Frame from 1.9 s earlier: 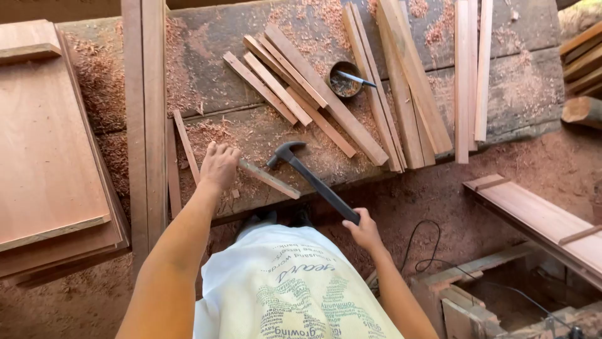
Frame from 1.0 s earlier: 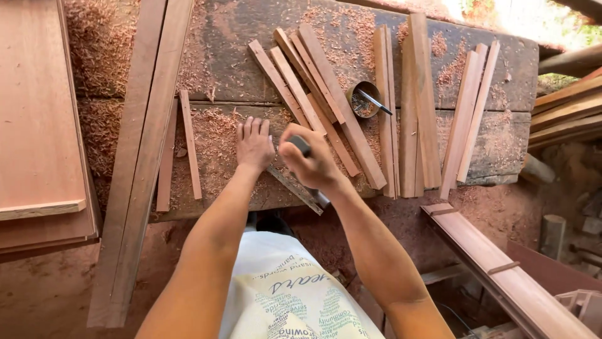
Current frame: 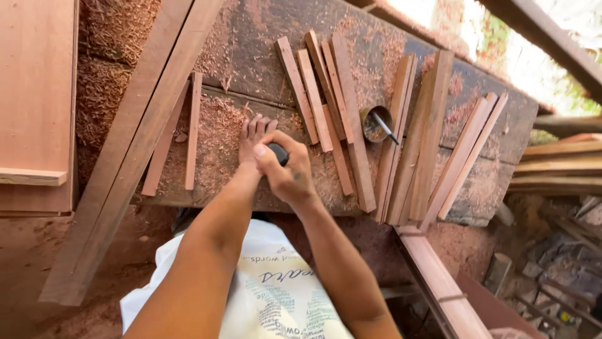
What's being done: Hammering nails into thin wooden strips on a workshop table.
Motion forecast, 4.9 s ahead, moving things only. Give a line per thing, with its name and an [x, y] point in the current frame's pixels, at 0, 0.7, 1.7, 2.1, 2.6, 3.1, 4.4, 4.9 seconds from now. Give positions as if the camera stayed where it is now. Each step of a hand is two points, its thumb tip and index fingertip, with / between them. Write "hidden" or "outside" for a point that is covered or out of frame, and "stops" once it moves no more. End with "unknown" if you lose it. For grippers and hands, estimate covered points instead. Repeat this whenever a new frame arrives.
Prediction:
black claw hammer: [278, 156] [378, 287] outside [406, 335] [384, 279] [393, 265] [387, 296] [338, 290]
dark weathered wooden strip: [287, 189] [288, 192] [233, 196] stops
thin reddish wooden strip: [338, 91] [338, 91] [338, 91] [338, 91] [338, 91] [345, 96] [283, 197] [297, 207]
left hand: [272, 143]/[274, 119] [271, 132]/[275, 114] [330, 244]/[353, 240] [335, 233]/[337, 229] [384, 149]/[385, 142] [353, 135]/[358, 133] [260, 202]/[257, 200] [283, 214]/[285, 205]
right hand: [256, 150]/[255, 155] outside outside outside [389, 293]/[389, 295] [401, 283]/[400, 283] [417, 336]/[409, 310] [340, 292]/[334, 276]

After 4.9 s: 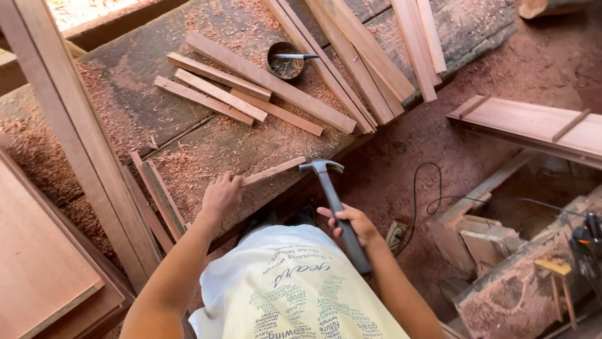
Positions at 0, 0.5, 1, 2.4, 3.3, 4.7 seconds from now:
black claw hammer: [339, 212] [335, 210] [316, 172] [354, 192] [323, 169] [277, 184]
thin reddish wooden strip: [263, 174] [273, 156] [270, 161] [260, 162] [270, 171] [268, 175]
left hand: [241, 188]/[239, 180] [270, 173]/[263, 172] [265, 176]/[265, 173] [251, 181]/[253, 180] [282, 203]/[276, 193] [248, 180]/[249, 179]
right hand: [338, 212]/[328, 203] [327, 223]/[330, 212] [311, 190]/[318, 180] [352, 212]/[354, 211] [323, 165]/[329, 156] [268, 185]/[278, 181]

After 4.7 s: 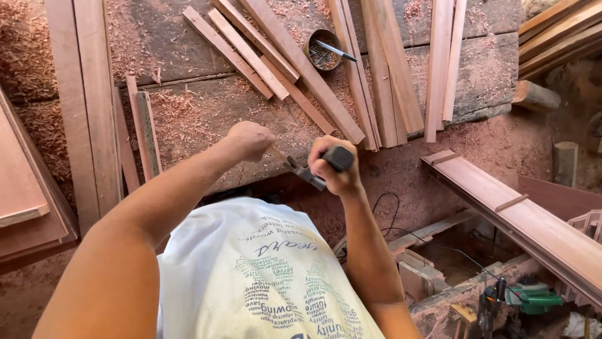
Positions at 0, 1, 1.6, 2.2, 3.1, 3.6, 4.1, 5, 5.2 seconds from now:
black claw hammer: [320, 168] [239, 136] [222, 136] [339, 209] [373, 241] [354, 208] [353, 183] [381, 183] [377, 183]
thin reddish wooden strip: [276, 153] hidden [267, 156] [256, 150] [276, 163] [276, 163] [276, 163] [285, 145] [288, 138]
left hand: [256, 149]/[256, 148] [261, 113]/[254, 113] [249, 108]/[244, 89] [245, 102]/[241, 85] [309, 173]/[304, 169] [295, 143]/[279, 150] [319, 96]/[306, 97] [278, 156]/[268, 151] [280, 153]/[273, 144]
right hand: [318, 167]/[316, 165] [220, 133]/[220, 139] [178, 128]/[185, 134] [444, 292]/[409, 268] outside/[410, 306] [325, 250]/[334, 243] [338, 202]/[338, 203] [427, 189]/[418, 190] [422, 194]/[415, 191]

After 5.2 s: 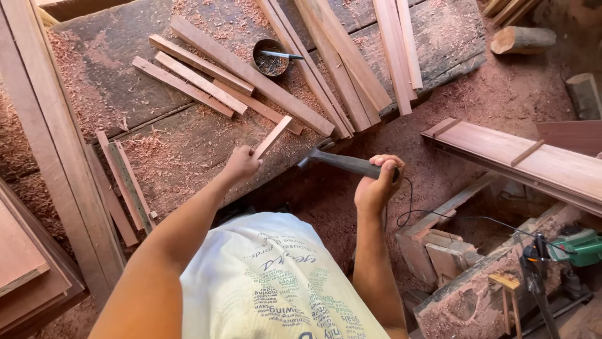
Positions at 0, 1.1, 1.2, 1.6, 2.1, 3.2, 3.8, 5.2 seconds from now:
black claw hammer: [348, 164] [324, 207] [322, 207] [325, 167] [316, 170] [303, 166] [326, 190] [241, 143]
thin reddish wooden strip: [265, 145] [268, 137] [269, 139] [268, 140] [271, 140] [271, 140] [254, 147] [242, 158]
left hand: [263, 161]/[255, 155] [258, 157]/[255, 151] [258, 158]/[254, 150] [255, 162]/[253, 156] [257, 162]/[256, 156] [256, 160]/[256, 154] [245, 165]/[240, 160] [220, 131]/[209, 119]
right hand: [392, 163]/[387, 162] [325, 238]/[324, 216] [315, 238]/[320, 224] [318, 196]/[332, 179] [311, 190]/[311, 200] [299, 186]/[304, 195] [327, 216]/[331, 185] [223, 137]/[238, 140]

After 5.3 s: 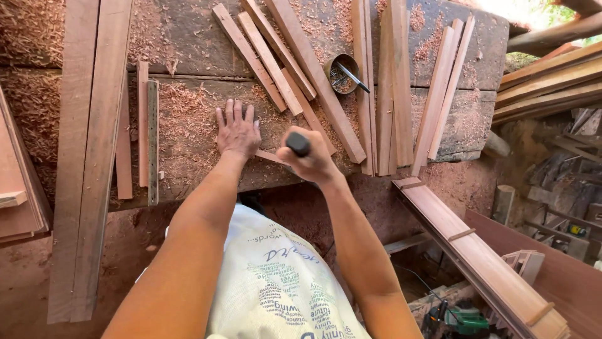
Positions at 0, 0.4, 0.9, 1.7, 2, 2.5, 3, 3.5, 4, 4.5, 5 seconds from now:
black claw hammer: [299, 148] [249, 151] [292, 164] [415, 197] [416, 211] [403, 223] [397, 211] [397, 203] [397, 206] [394, 211] [384, 202]
thin reddish wooden strip: [264, 155] [265, 155] [267, 154] [261, 154] [251, 153] [251, 153] [251, 153] [217, 132] [131, 133] stops
thin pale wooden strip: [271, 63] [271, 63] [271, 63] [271, 63] [271, 63] [271, 63] [271, 63] [271, 63] [271, 63] [268, 70] [310, 150]
left hand: [257, 123]/[249, 105] [255, 123]/[249, 103] [255, 119]/[249, 101] [247, 115]/[245, 101] [297, 126]/[300, 124] [327, 161]/[318, 168] [301, 154]/[299, 148] [223, 154]/[217, 151] [241, 122]/[236, 119] [293, 111]/[282, 113] [280, 166]/[275, 163]
right hand: [282, 153]/[289, 152] [226, 164]/[246, 155] [251, 176]/[251, 175] [496, 229]/[468, 225] [495, 253]/[464, 247] [415, 244]/[398, 239] [413, 216]/[398, 216] [433, 203]/[418, 202] [432, 207]/[417, 205] [428, 224]/[413, 219] [434, 213]/[420, 213]

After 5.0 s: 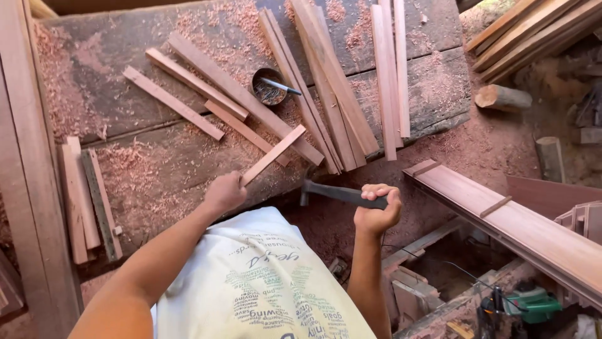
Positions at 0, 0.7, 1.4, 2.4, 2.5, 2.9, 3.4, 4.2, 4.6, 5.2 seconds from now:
black claw hammer: [340, 194] [322, 227] [304, 188] [318, 187] [318, 188] [310, 194] [302, 186] [299, 192] [315, 206] [327, 191]
left hand: [242, 185]/[239, 183] [256, 180]/[254, 174] [258, 186]/[257, 184] [256, 184]/[257, 182] [256, 184]/[256, 182] [256, 188]/[251, 182] [255, 184]/[258, 184] [258, 187]/[260, 184] [263, 186]/[260, 186] [271, 149]/[259, 142]
right hand: [397, 192]/[382, 196] [351, 255]/[333, 238] [300, 205]/[305, 200] [307, 200]/[311, 205] [310, 201]/[311, 201] [304, 208]/[309, 209] [298, 201]/[303, 199] [294, 201]/[303, 200] [313, 222]/[316, 197] [335, 188]/[340, 181]

